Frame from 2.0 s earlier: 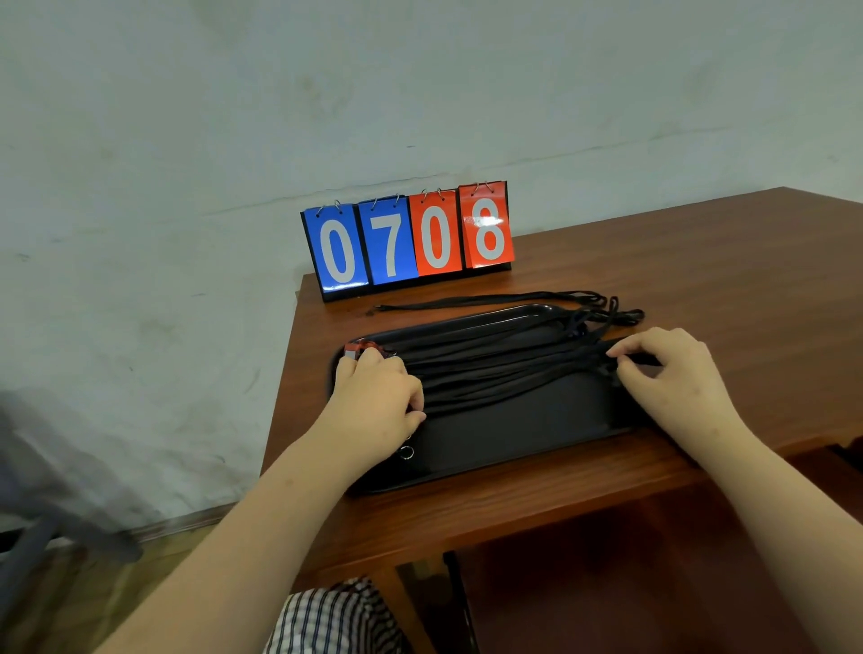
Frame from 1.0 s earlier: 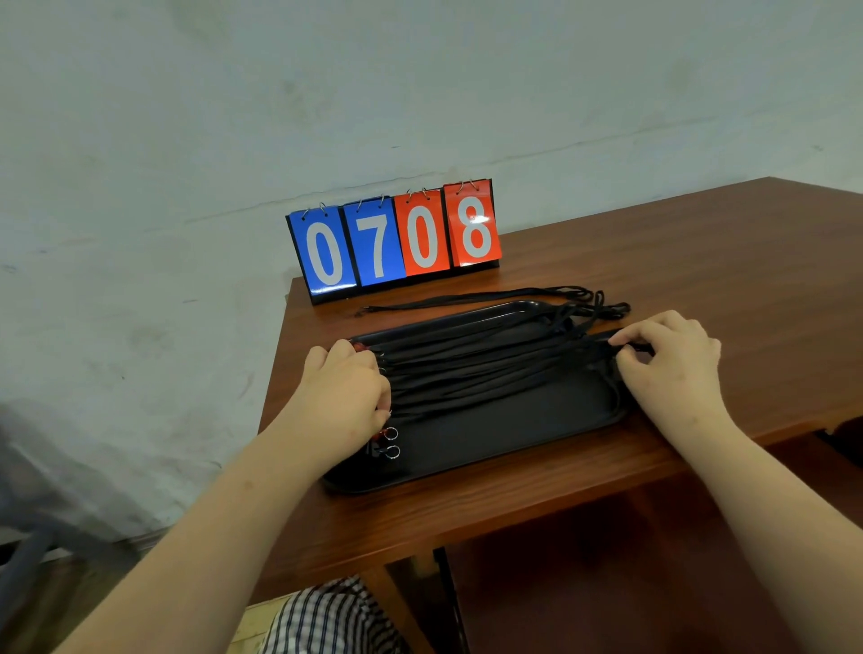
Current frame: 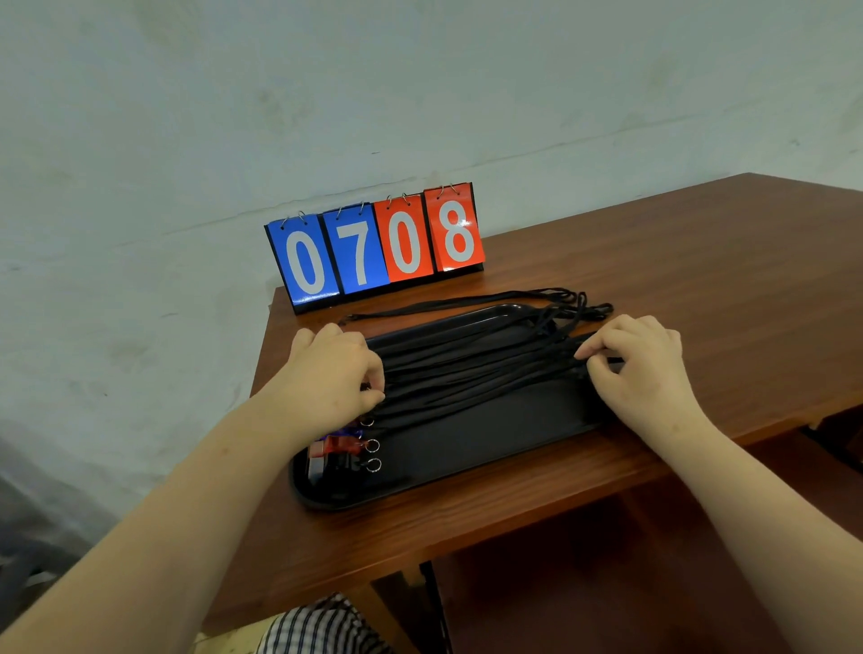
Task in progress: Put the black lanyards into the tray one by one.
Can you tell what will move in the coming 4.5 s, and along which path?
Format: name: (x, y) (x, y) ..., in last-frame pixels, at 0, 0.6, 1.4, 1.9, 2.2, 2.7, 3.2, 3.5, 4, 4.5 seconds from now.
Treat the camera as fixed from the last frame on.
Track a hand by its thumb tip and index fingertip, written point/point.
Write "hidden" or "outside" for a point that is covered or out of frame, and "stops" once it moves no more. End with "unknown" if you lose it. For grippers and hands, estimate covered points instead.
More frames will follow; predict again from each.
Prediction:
black lanyard: (467, 301) (468, 302) (432, 287) (452, 275) (517, 299) (455, 338) (481, 388) (478, 387) (482, 393) (489, 401)
left hand: (390, 384)/(387, 381) (350, 309)/(363, 292) (378, 240)/(387, 243) (362, 107)/(380, 104) (182, 118)/(178, 133) (249, 415)/(250, 389) (325, 445)/(338, 421) (320, 434)/(324, 429) (330, 440)/(329, 436) (344, 429)/(344, 423)
right hand: (601, 355)/(579, 362) (496, 294)/(481, 301) (429, 285)/(428, 255) (400, 151)/(384, 160) (371, 114)/(365, 129) (503, 301)/(477, 305) (582, 355)/(579, 358) (586, 349)/(584, 352) (598, 354)/(598, 354) (602, 358)/(601, 355)

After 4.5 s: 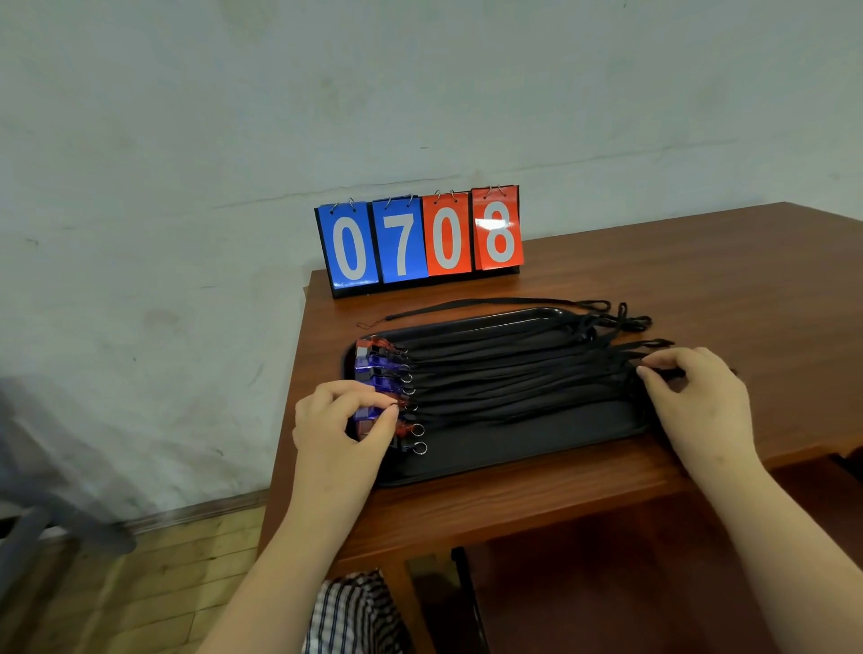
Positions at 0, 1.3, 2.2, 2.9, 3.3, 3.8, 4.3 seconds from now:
black lanyard: (495, 299) (495, 299) (495, 299) (495, 299) (495, 299) (480, 298) (457, 294)
left hand: (396, 410)/(400, 403) (390, 413)/(394, 409) (385, 414)/(389, 410) (388, 405)/(391, 399) (347, 347)/(339, 328) (397, 306)/(388, 299) (425, 279)/(420, 277)
right hand: (647, 367)/(645, 364) (653, 362)/(650, 365) (640, 369)/(637, 375) (628, 373)/(627, 377) (604, 372)/(600, 374) (486, 308)/(482, 305) (458, 291)/(456, 260)

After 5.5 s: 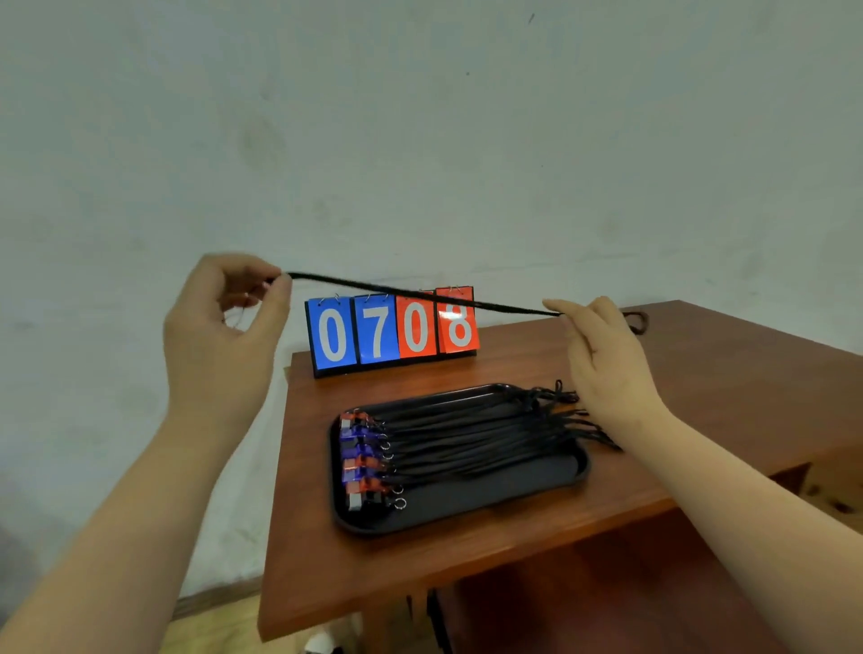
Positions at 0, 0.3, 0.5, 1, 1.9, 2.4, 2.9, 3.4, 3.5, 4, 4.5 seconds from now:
black lanyard: (452, 301) (492, 405) (490, 439) (493, 458) (497, 474) (496, 474) (495, 475) (497, 480) (497, 480) (497, 480) hidden
black plastic tray: (460, 454) (460, 454) (460, 454) (460, 454) (460, 454) (460, 454) (460, 454) (460, 455) (461, 455) (460, 470) (459, 492)
left hand: (283, 281)/(278, 274) (340, 442)/(345, 436) (334, 474)/(345, 465) (340, 481)/(359, 474) (354, 491)/(368, 481) (362, 494)/(370, 480) (330, 464)/(339, 465) (334, 480)/(328, 469) (333, 480)/(330, 471) (327, 500)/(328, 495) (320, 526)/(327, 511)
right hand: (569, 319)/(548, 296) (582, 385)/(573, 381) (587, 414)/(583, 419) (582, 436)/(585, 444) (593, 434)/(594, 438) (586, 437)/(596, 439) (595, 429)/(601, 466) (578, 444)/(594, 477) (580, 444)/(592, 475) (593, 458)/(600, 488) (605, 479)/(609, 512)

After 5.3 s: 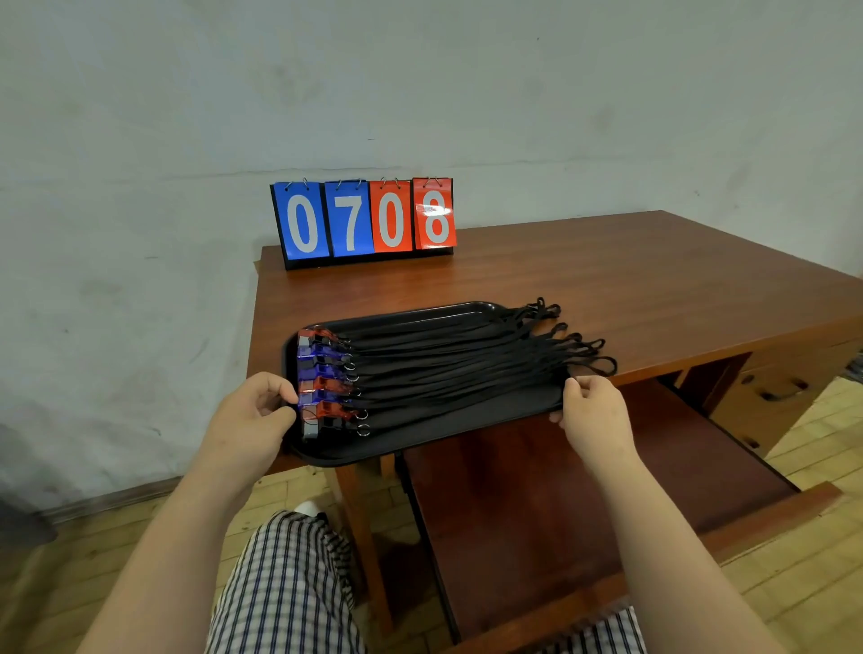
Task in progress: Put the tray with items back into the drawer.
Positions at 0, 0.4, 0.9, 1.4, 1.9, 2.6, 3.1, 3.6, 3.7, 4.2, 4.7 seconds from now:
black plastic tray: (427, 380) (448, 357) (500, 326) (594, 366) (667, 447) (738, 539) (642, 513) (554, 480) (554, 479) (561, 487) (567, 486)
wooden desk drawer: (556, 488) (556, 488) (556, 488) (556, 488) (556, 488) (556, 488) (556, 488) (556, 488) (556, 488) (556, 488) (586, 560)
left hand: (282, 415)/(298, 403) (297, 400)/(308, 394) (340, 332)/(341, 323) (408, 342)/(393, 323) (481, 390)/(496, 415) (539, 458)/(560, 492) (476, 458)/(488, 473) (411, 454)/(409, 445) (412, 454)/(408, 446) (424, 462)/(410, 446) (437, 458)/(422, 443)
right hand: (571, 378)/(563, 380) (613, 346)/(605, 345) (697, 342)/(673, 340) (827, 377)/(794, 381) outside outside (850, 516)/(835, 517) (722, 463)/(719, 454) (726, 474)/(722, 457) (737, 492)/(728, 492) (745, 489)/(742, 493)

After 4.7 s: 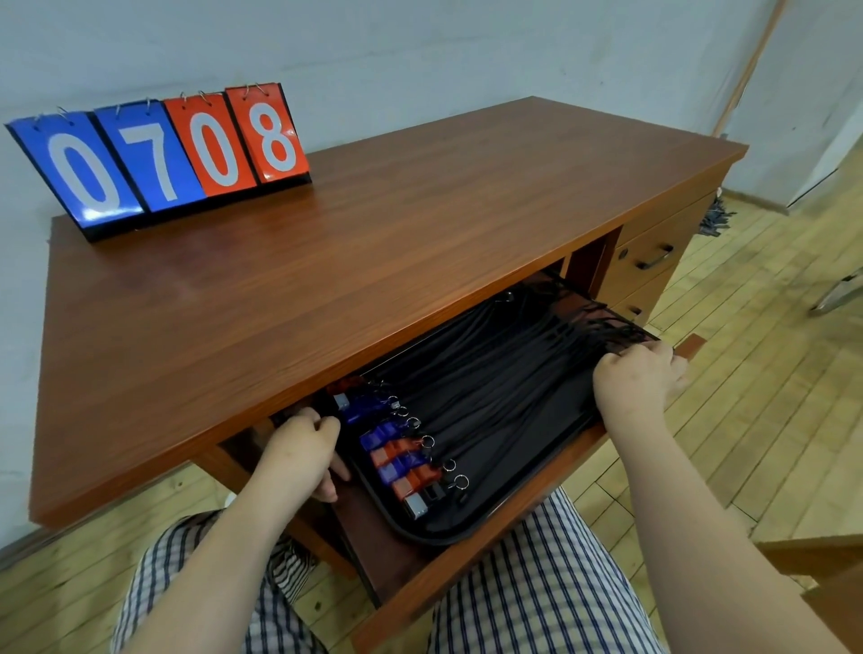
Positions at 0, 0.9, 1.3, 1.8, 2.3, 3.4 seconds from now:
black plastic tray: (465, 407) (442, 378) (431, 363) (431, 363) (431, 363) hidden
wooden desk drawer: (502, 465) (487, 431) (470, 404) (457, 377) (435, 357) (421, 367)
left hand: (328, 418)/(314, 405) (325, 409)/(326, 438) (366, 416)/(354, 439) (389, 433)/(378, 422) (340, 443)/(354, 395) (362, 438)/(364, 386)
right hand: (626, 360)/(626, 362) (592, 350)/(588, 341) (570, 344)/(566, 325) (503, 341)/(507, 335) (416, 368)/(432, 327) (425, 388)/(431, 355)

